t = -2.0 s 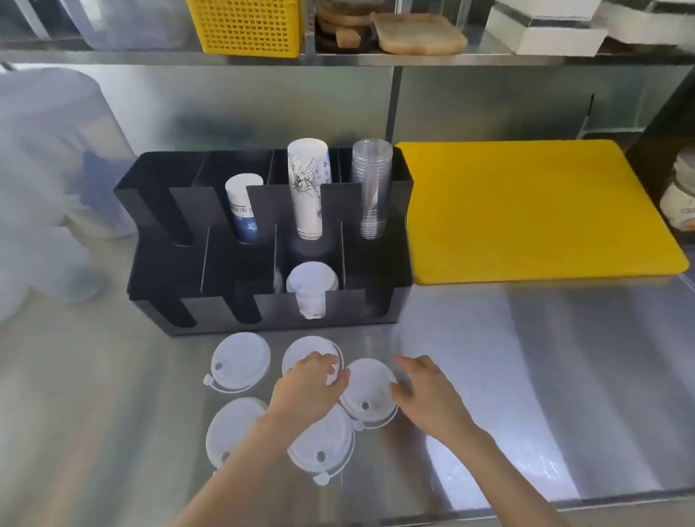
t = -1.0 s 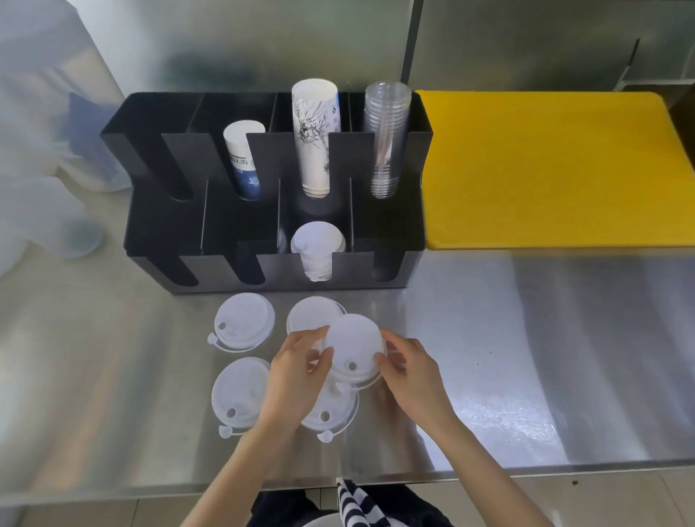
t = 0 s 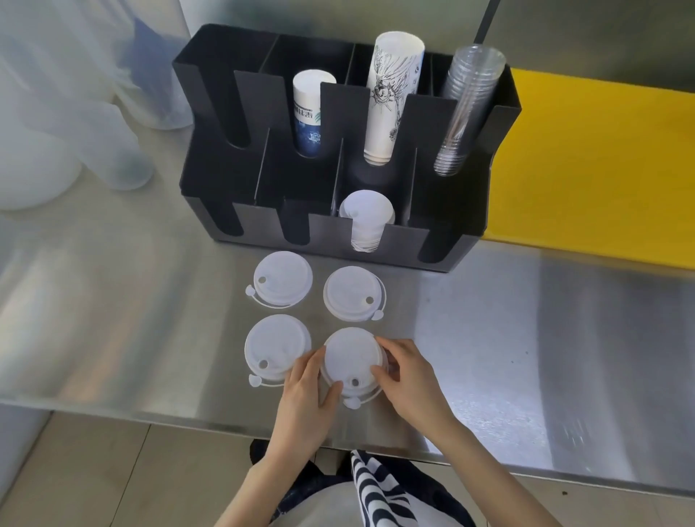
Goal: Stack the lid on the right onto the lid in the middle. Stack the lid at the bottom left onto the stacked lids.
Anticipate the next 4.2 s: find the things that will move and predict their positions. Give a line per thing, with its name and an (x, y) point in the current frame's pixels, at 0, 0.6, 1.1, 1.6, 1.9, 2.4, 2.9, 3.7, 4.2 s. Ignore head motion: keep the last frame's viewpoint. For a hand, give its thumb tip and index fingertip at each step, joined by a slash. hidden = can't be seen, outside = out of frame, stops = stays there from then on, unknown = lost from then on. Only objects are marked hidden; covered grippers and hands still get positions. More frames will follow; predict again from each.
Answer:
white plastic cup lid: (353, 292) (353, 292) (356, 287) (367, 281) (357, 311) (358, 351) (357, 353) (339, 357) (339, 357)
white plastic cup lid: (277, 347) (277, 347) (277, 347) (277, 347) (277, 347) (277, 347) (277, 347) (283, 346) (304, 317)
left hand: (337, 378)/(327, 343) (348, 321)/(331, 279) (359, 302)/(342, 256) (356, 300)/(349, 248) (335, 309)/(343, 284) (334, 346)/(342, 321) (335, 343)/(338, 317) (301, 359)/(271, 307) (304, 324)/(284, 285)
right hand: (371, 360)/(369, 331) (374, 310)/(378, 289) (372, 286)/(373, 273) (389, 272)/(390, 267) (386, 306)/(387, 311) (383, 344)/(387, 344) (383, 340)/(386, 332) (297, 335)/(297, 311) (325, 309)/(328, 291)

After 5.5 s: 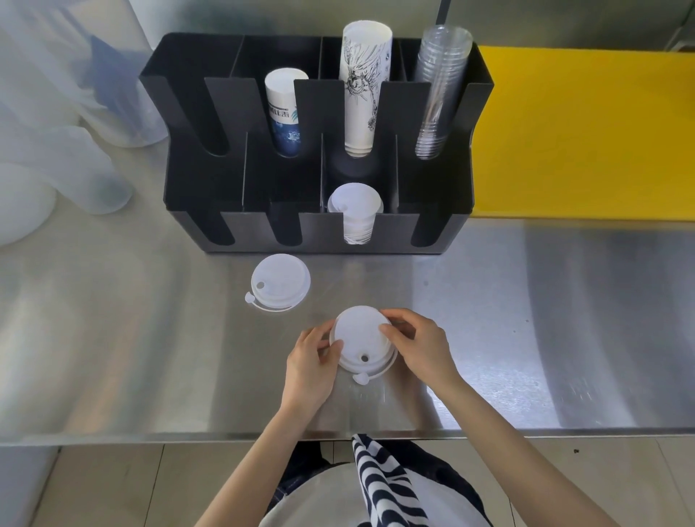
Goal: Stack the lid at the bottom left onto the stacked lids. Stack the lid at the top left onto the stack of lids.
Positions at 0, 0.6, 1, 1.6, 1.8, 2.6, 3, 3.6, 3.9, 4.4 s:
white plastic cup lid: (363, 338) (347, 332) (347, 332) (347, 332) (347, 332) hidden hidden hidden hidden hidden
white plastic cup lid: (280, 281) (280, 281) (282, 280) (299, 278) (318, 298) (352, 323) (354, 324) (346, 311) (333, 291) (323, 283)
left hand: (335, 336)/(336, 316) (311, 304)/(293, 270) (292, 294)/(257, 248) (289, 287)/(272, 263) (295, 299)/(296, 286) (334, 332)/(324, 316) (337, 332)/(325, 314) (324, 313)/(318, 304) (311, 302)/(305, 274) (312, 301)/(294, 260)
right hand: (382, 323)/(377, 311) (344, 291)/(343, 271) (302, 286)/(308, 277) (321, 276)/(319, 254) (343, 293)/(336, 271) (378, 311)/(368, 295) (379, 309)/(373, 296) (375, 294)/(379, 282) (341, 322)/(340, 331) (336, 316)/(332, 324)

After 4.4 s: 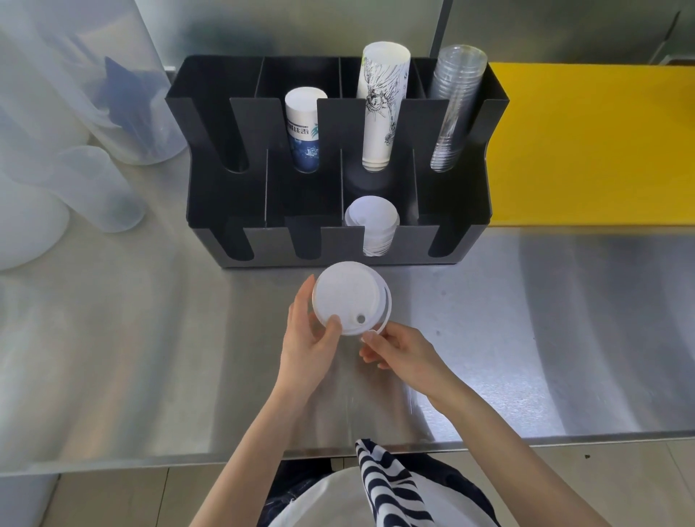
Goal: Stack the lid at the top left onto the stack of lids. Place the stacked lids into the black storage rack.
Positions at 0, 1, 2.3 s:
white plastic cup lid: (350, 297) (374, 170) (380, 205)
left hand: (339, 314)/(319, 274) (380, 203)/(348, 142) (377, 218)/(361, 191)
right hand: (363, 328)/(359, 337) (374, 211)/(367, 222) (374, 234)/(363, 250)

